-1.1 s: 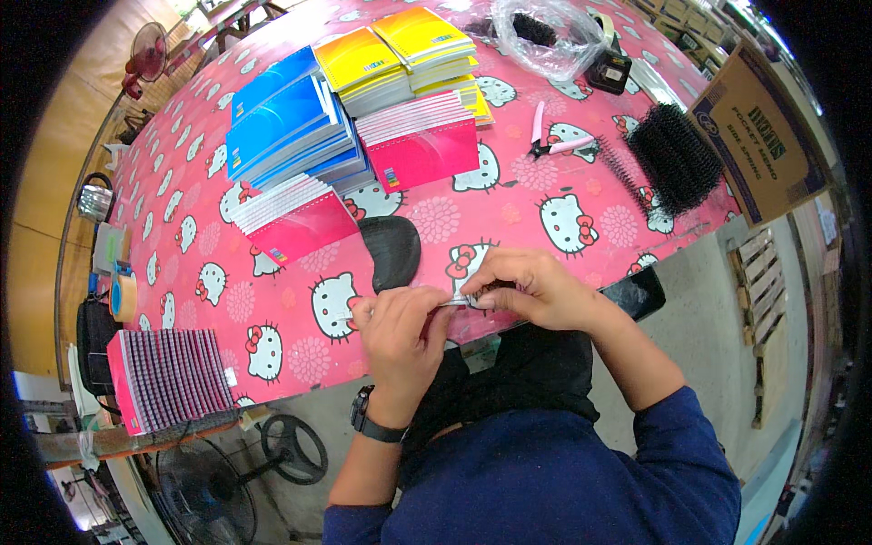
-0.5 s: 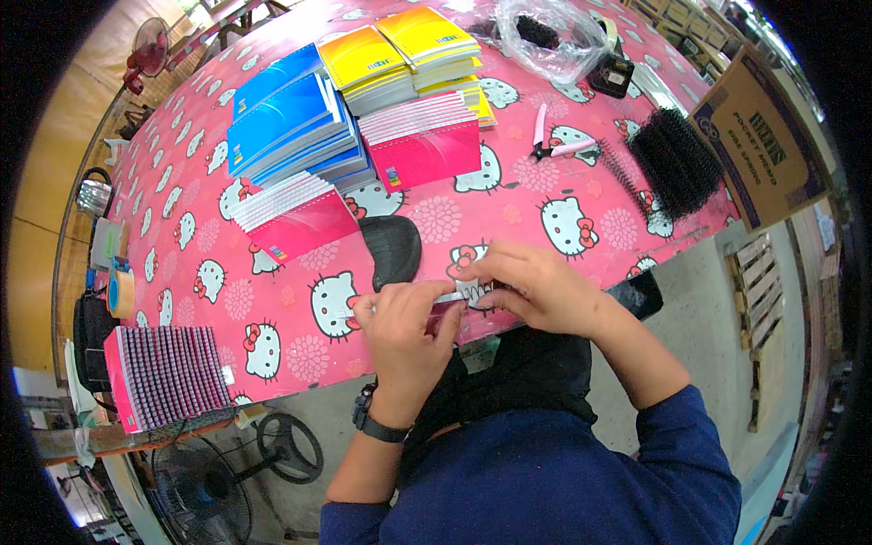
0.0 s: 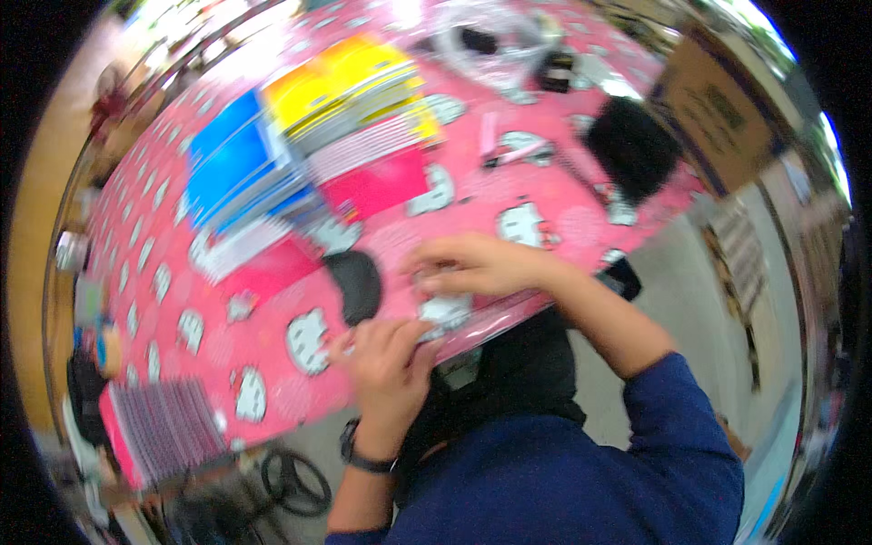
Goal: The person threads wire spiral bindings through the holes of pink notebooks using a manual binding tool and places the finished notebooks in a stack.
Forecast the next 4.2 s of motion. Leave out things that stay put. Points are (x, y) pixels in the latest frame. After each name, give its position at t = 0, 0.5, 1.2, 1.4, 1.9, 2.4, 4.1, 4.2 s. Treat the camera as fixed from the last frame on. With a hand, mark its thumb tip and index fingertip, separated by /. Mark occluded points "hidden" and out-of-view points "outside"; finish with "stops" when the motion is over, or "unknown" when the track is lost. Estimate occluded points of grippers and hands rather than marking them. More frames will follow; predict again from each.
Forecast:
pink notebook: (411, 342) (392, 336) (395, 347) (391, 353) (402, 357) (396, 353) (390, 340) (386, 339)
black wire spiral: (466, 326) (456, 335) (444, 346) (448, 340) (456, 342) (464, 344) (397, 326) (394, 324)
black binding pad tool: (354, 283) (366, 277) (438, 272) (419, 282) (451, 336) (413, 318) (358, 272) (358, 272)
left hand: (422, 344)/(416, 331) (400, 341)/(389, 323) (411, 344)/(396, 335) (393, 353)/(382, 332) (398, 351)/(385, 342) (412, 354)/(373, 305) (407, 341)/(367, 325) (404, 341)/(366, 325)
right hand: (418, 299)/(394, 278) (389, 316)/(359, 268) (443, 322)/(431, 258) (429, 326)/(415, 267) (460, 344)/(430, 324) (440, 331)/(416, 313) (371, 361)/(349, 318) (372, 358)/(352, 318)

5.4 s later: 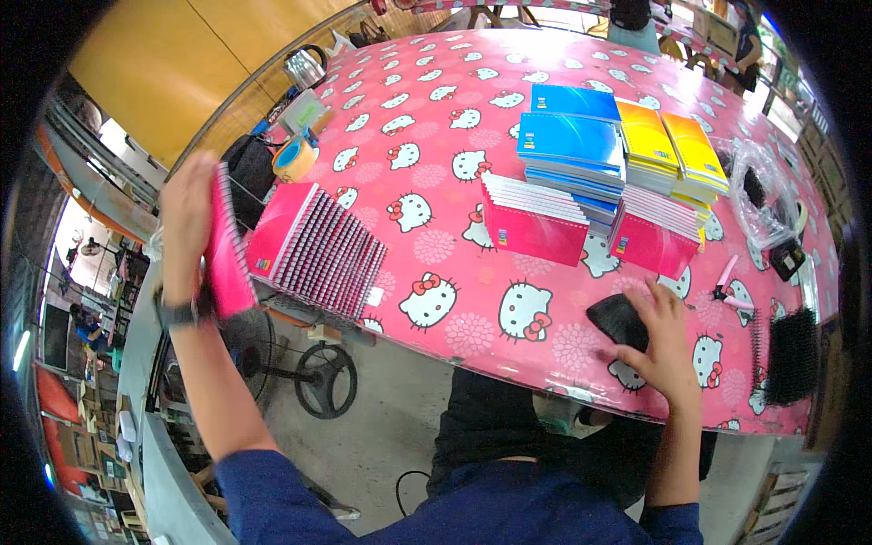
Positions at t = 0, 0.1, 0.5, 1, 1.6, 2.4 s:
pink notebook: (229, 248) (268, 231) (289, 228) (279, 218) stops
black wire spiral: (233, 221) (280, 230) (297, 225) stops
black binding pad tool: (619, 322) (614, 321) (694, 330) (698, 333) (706, 334) (706, 334)
pink notebook: (535, 236) (535, 236) (535, 236) (545, 237) (589, 345) (607, 340)
black wire spiral: hidden hidden hidden hidden (750, 326) (653, 358)
left hand: (213, 158)/(223, 169) (286, 166)/(287, 166) (313, 165)/(319, 176) (543, 225)/(556, 208) (586, 345)/(596, 332) (598, 338)/(622, 329)
right hand: (617, 346)/(632, 289) (610, 350)/(625, 299) (681, 348)/(703, 318) (698, 344)/(710, 328) (739, 334)/(750, 332) (645, 364)/(646, 343)

